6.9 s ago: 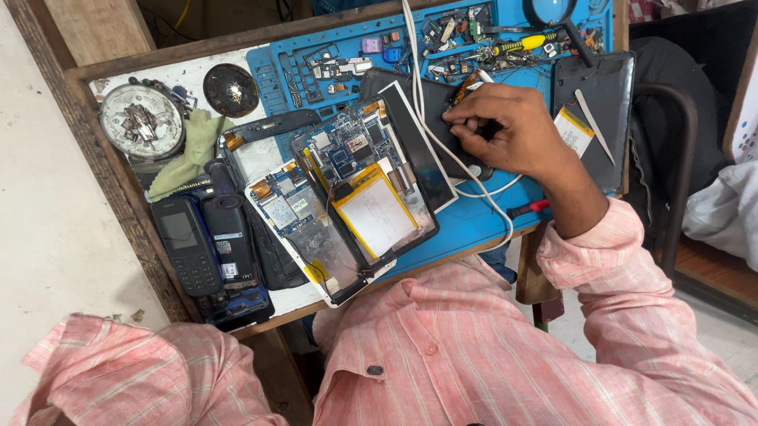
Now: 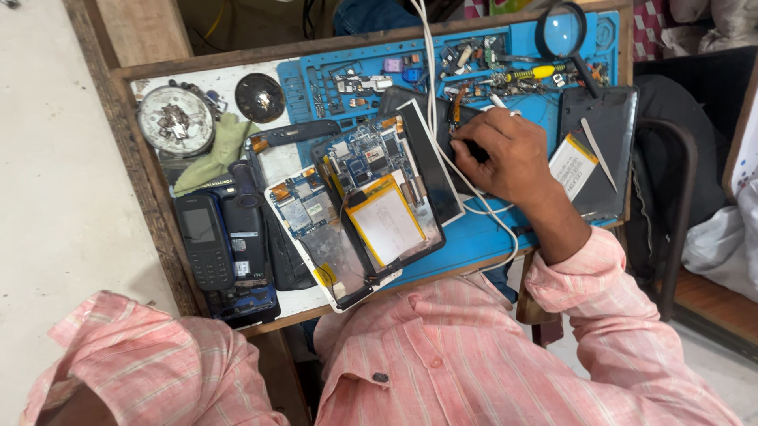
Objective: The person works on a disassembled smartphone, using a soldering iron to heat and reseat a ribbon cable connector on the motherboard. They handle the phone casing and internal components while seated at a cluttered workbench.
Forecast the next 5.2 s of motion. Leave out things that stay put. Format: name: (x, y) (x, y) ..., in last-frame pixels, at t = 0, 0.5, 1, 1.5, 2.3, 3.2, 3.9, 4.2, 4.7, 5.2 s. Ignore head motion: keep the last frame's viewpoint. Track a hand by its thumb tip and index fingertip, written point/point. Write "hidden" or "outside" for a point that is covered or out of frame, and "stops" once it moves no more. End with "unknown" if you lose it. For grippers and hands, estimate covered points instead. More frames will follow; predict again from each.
blue smartphone in clear case: hidden hidden hidden (228, 319) (234, 219) (168, 222) (226, 202) (215, 199) (202, 205) (202, 205)
small part with orange ribbon cable: (457, 110) (456, 102) (453, 106) (449, 127) (479, 124) (484, 126) (491, 127) (492, 127) (502, 132) (423, 172)
right hand: (456, 142)/(461, 138) (456, 138)/(459, 129) (458, 136)/(461, 128) (456, 145)/(459, 139) (485, 138)/(496, 137) (490, 145)/(498, 139) (497, 147)/(503, 141) (497, 147)/(505, 142) (513, 148)/(522, 136) (446, 210)/(447, 197)

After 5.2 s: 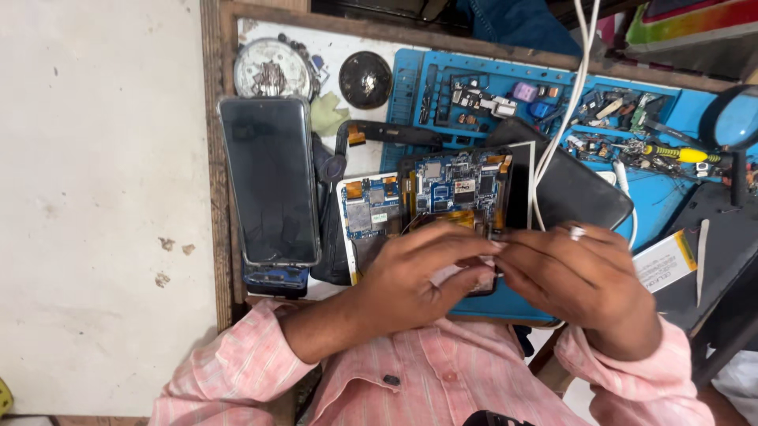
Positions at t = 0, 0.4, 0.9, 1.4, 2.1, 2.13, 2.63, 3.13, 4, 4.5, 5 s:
small part with orange ribbon cable: (499, 208) (470, 208) (460, 201) (453, 197) (452, 200) (451, 200) (437, 198) (442, 198) (507, 205) (618, 170) hidden
left hand: (486, 275)/(498, 242) (463, 258)/(470, 242) (455, 256)/(462, 239) (455, 249)/(459, 233) (450, 242)/(452, 226) (449, 242)/(451, 226) (442, 239)/(439, 224) (444, 239)/(446, 222) (471, 312)/(492, 295) unknown
right hand: (506, 255)/(514, 246) (483, 259)/(482, 250) (475, 248)/(479, 234) (476, 245)/(474, 233) (467, 245)/(467, 229) (466, 245)/(467, 229) (456, 245)/(459, 229) (453, 241)/(465, 229) (532, 231)/(547, 220) (654, 240)/(671, 221) (618, 219)/(632, 211)

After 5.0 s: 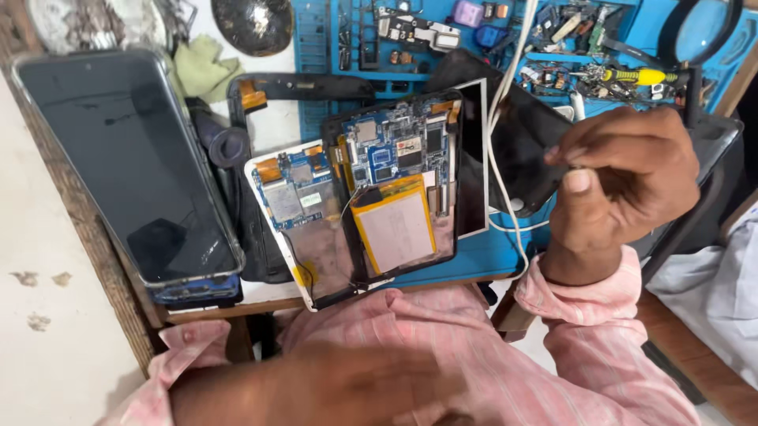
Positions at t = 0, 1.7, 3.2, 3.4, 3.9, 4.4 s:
yellow soldering iron: hidden hidden hidden (666, 160) (527, 195) (545, 214)
left hand: (424, 402)/(467, 388) (402, 187)/(393, 167) (396, 179)/(393, 169) (378, 200)/(376, 184) (364, 218)/(381, 186) (368, 220)/(374, 190)

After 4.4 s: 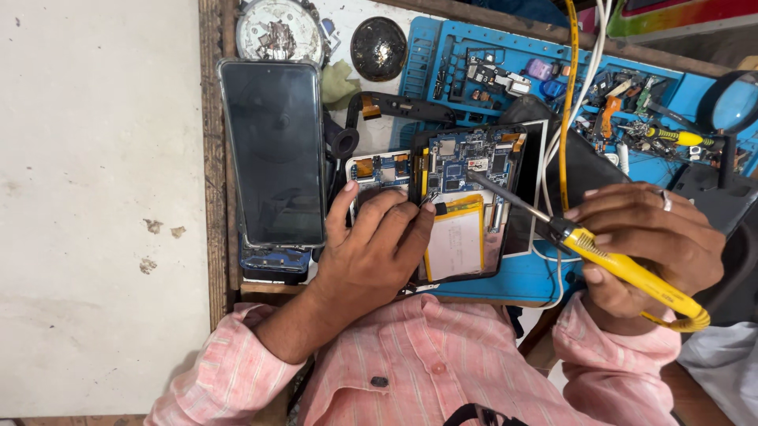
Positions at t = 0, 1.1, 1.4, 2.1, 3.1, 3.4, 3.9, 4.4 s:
yellow soldering iron: (586, 245) (561, 252) (563, 249) (560, 247) (571, 236) (563, 243) (555, 252) (555, 249)
left hand: (417, 233)/(427, 207) (422, 226)/(427, 205) (424, 225)/(425, 209) (431, 219)/(431, 210) stops
right hand: (581, 259)/(603, 232) (556, 265)/(564, 234) (561, 266)/(566, 233) (557, 265)/(565, 232) (567, 243)/(572, 217) (562, 256)/(564, 226) (547, 260)/(555, 239) (553, 264)/(558, 237)

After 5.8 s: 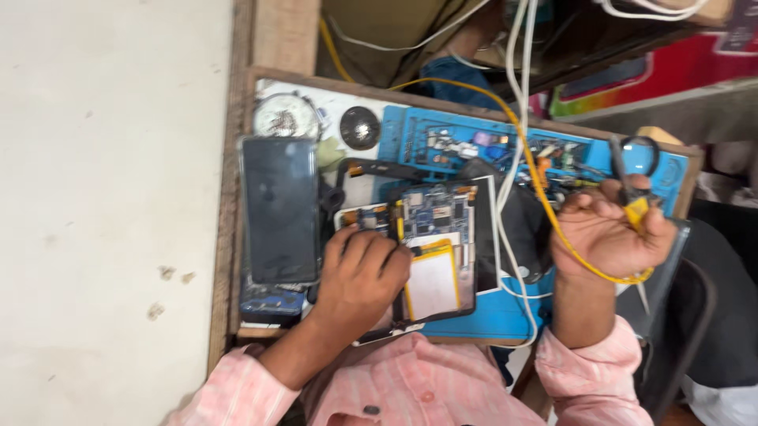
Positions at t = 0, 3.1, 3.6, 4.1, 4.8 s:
left hand: (404, 263)/(404, 254) (437, 293)/(438, 254) (433, 305)/(426, 254) (396, 305)/(390, 256) (382, 308)/(374, 260)

